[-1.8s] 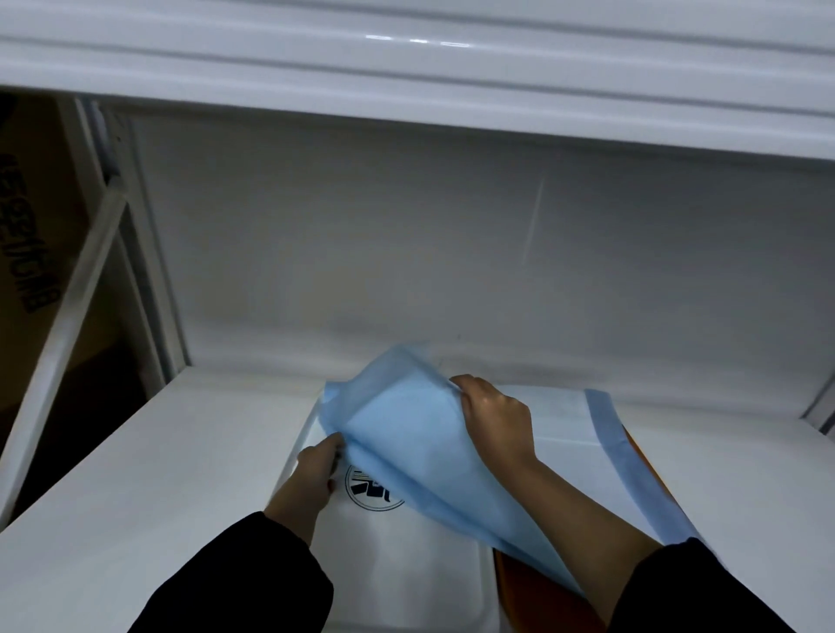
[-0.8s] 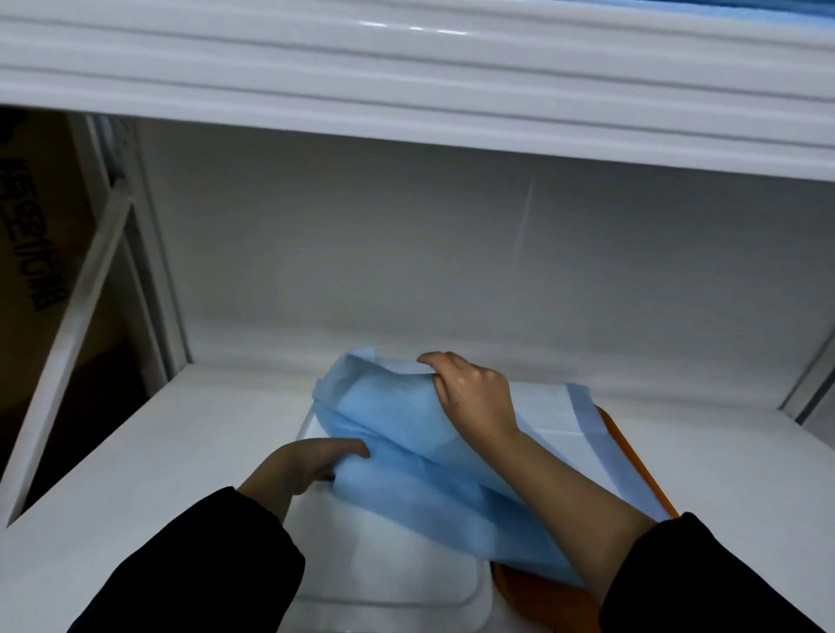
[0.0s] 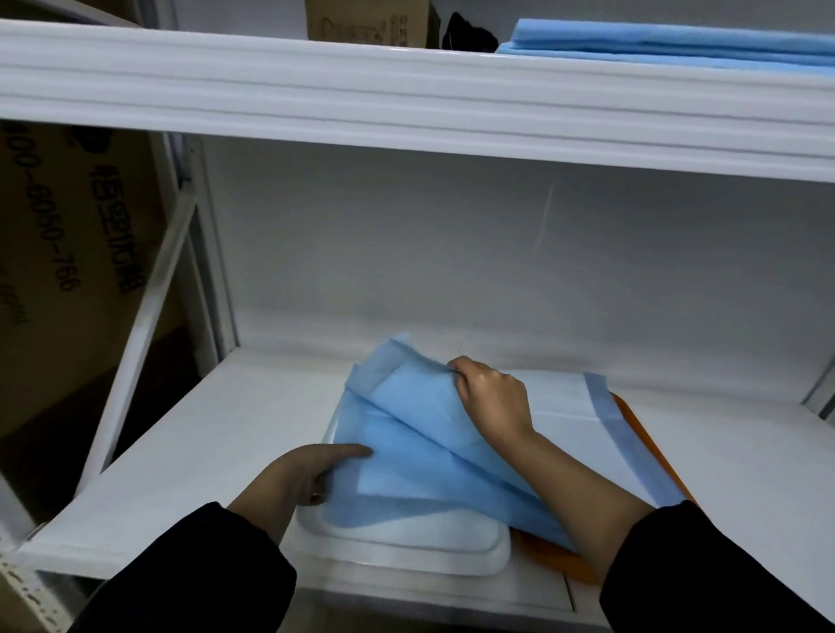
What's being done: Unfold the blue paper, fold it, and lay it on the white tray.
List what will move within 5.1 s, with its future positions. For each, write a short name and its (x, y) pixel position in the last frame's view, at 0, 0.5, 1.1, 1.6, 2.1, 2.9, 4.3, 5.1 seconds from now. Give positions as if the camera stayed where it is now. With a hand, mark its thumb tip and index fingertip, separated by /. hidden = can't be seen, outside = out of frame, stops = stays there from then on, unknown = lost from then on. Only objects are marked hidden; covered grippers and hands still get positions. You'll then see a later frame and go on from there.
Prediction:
blue and white paper pad: (489, 457) (534, 447) (493, 471) (491, 471) (495, 473) (491, 474) (488, 478) (491, 481)
left hand: (380, 453)/(363, 465) (377, 450)/(384, 448) (311, 553)/(309, 557) (295, 563)/(295, 568) (290, 563)/(298, 571) (280, 542)/(283, 552) (619, 543)/(611, 550) (627, 612)/(623, 535)
right hand: (465, 372)/(453, 365) (453, 383)/(445, 376) (411, 582)/(406, 565) (399, 596)/(379, 569) (376, 602)/(343, 562) (403, 600)/(364, 548) (713, 564)/(721, 551) (733, 550)/(728, 580)

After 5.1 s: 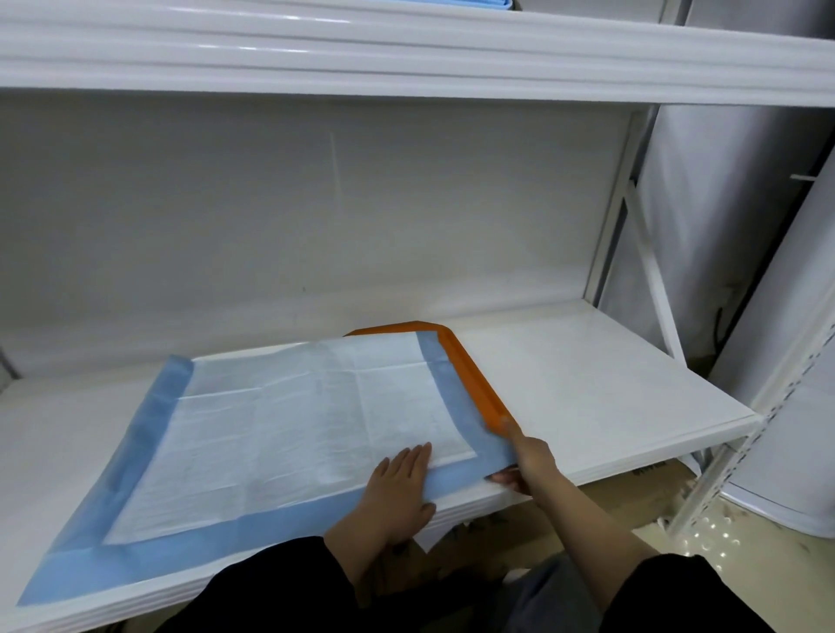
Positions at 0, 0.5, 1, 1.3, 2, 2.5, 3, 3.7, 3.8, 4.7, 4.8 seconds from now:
blue and white paper pad: (307, 431) (324, 427) (331, 434) (325, 424) (269, 470) (205, 446) (204, 482) (233, 467) (237, 474) (255, 453) (254, 451)
left hand: (433, 497)/(428, 437) (405, 434)/(405, 405) (438, 475)/(444, 447) (397, 457)/(377, 426) (237, 371)/(274, 374) (93, 438)/(128, 452) (90, 535)/(89, 521) (201, 455)/(191, 420) (220, 459)/(215, 424) (238, 442)/(231, 411) (235, 441)/(222, 412)
right hand: (502, 420)/(502, 444) (512, 369)/(501, 374) (505, 425)/(508, 434) (493, 418)/(486, 419) (261, 363)/(258, 369) (113, 498)/(108, 493) (197, 500)/(224, 457) (251, 450)/(272, 414) (246, 452)/(263, 416) (297, 391)/(318, 376) (298, 391)/(308, 386)

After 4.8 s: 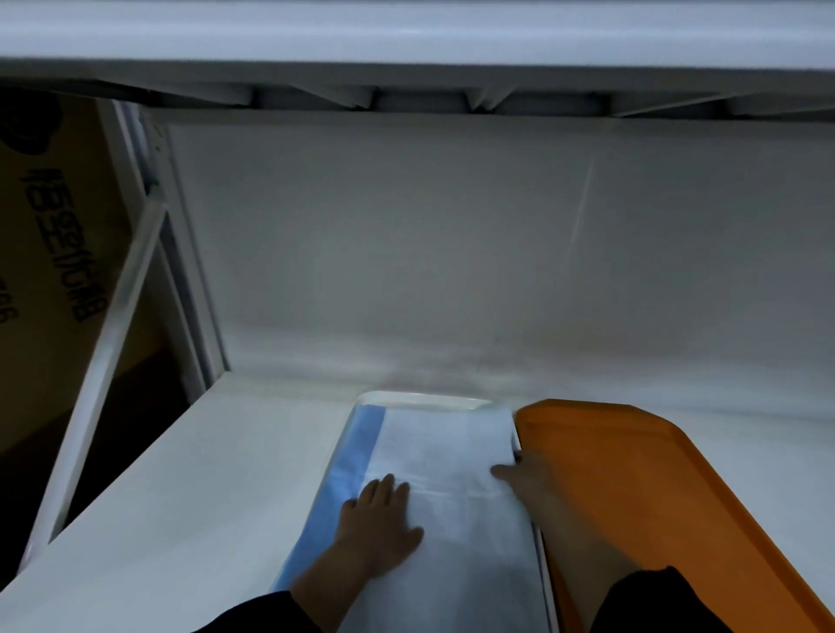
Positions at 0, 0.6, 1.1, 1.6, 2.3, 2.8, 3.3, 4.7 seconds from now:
blue and white paper pad: (433, 538) (466, 510) (563, 526) (582, 607) outside outside outside outside
left hand: (419, 523)/(405, 475) (410, 420)/(356, 403) (425, 394)/(440, 389) (425, 368)/(438, 363) (508, 393)/(496, 399) (525, 373)/(493, 386) (556, 388)/(551, 353) (522, 347)/(518, 337)
right hand: (490, 473)/(497, 465) (518, 423)/(512, 380) (670, 415)/(631, 364) (780, 354)/(761, 345) outside (832, 396)/(831, 393) (594, 405)/(611, 433) outside

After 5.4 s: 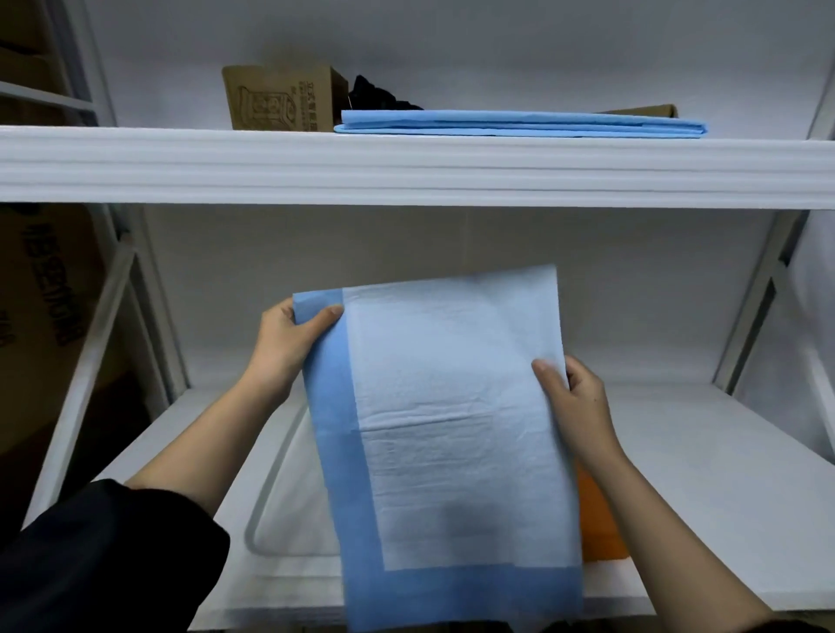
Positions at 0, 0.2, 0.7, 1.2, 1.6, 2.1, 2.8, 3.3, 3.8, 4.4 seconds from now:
blue and white paper pad: (450, 444) (458, 435) (515, 440) (532, 452) (512, 469) (520, 459) (516, 469) (516, 468) (509, 460) (503, 462)
left hand: (339, 304)/(337, 301) (320, 313)/(322, 315) (427, 389)/(426, 387) (457, 397)/(460, 407) (451, 440)/(450, 449) (459, 431)/(467, 424) (458, 443)/(456, 442) (449, 449)/(449, 446) (491, 434)/(482, 408) (477, 427)/(460, 403)
right hand: (535, 361)/(527, 367) (537, 342)/(550, 371) (617, 313)/(613, 342) (606, 357)/(611, 377) (555, 441)/(574, 418) (579, 424)/(564, 414) (566, 426)/(569, 430) (580, 442)/(574, 431) (503, 413)/(499, 406) (523, 415)/(533, 402)

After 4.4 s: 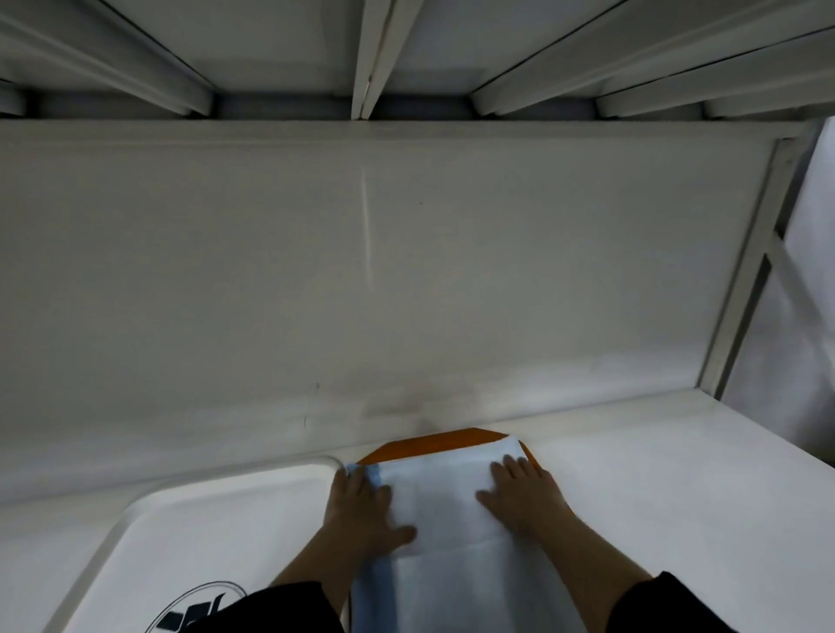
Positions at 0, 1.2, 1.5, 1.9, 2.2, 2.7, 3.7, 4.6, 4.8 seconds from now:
blue and white paper pad: (457, 574) outside outside outside outside outside outside outside outside
left hand: (413, 524)/(386, 478) outside outside outside outside outside outside outside outside
right hand: (480, 489)/(492, 459) outside outside outside outside outside outside outside outside

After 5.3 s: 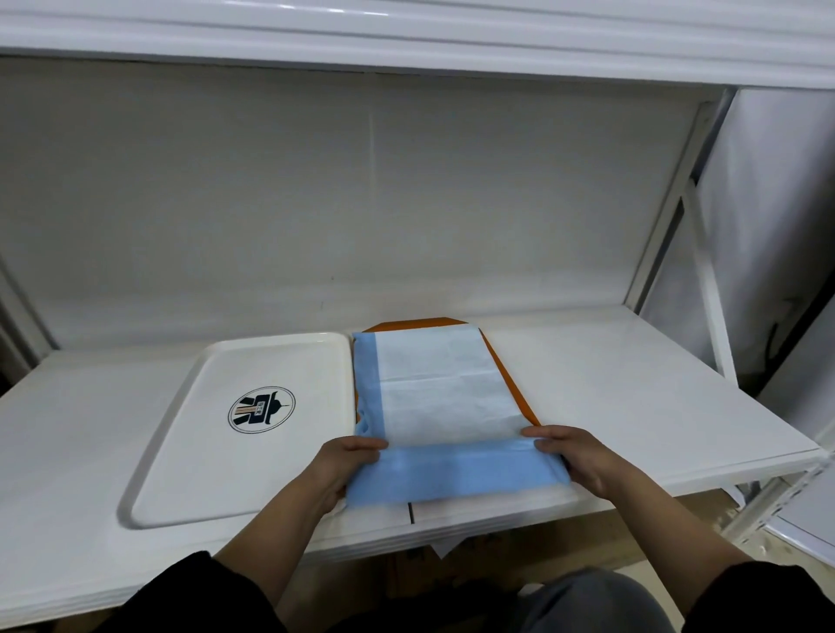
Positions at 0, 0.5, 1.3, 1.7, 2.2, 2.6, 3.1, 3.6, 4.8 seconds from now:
blue and white paper pad: (437, 407) (437, 396) (434, 382) (435, 383) (439, 392) stops
left hand: (378, 460)/(387, 449) (382, 441)/(381, 424) (363, 452)/(384, 435) (379, 489)/(370, 470) (402, 503)/(398, 466) (412, 503)/(400, 467) (411, 492)/(406, 476) (410, 496)/(408, 474) (417, 501)/(404, 447)
right hand: (533, 443)/(522, 437) (526, 429)/(520, 414) (541, 451)/(531, 422) (543, 466)/(539, 453) (534, 485)/(519, 442) (543, 467)/(526, 446) (521, 467)/(527, 449) (489, 485)/(479, 467) (495, 471)/(489, 441)

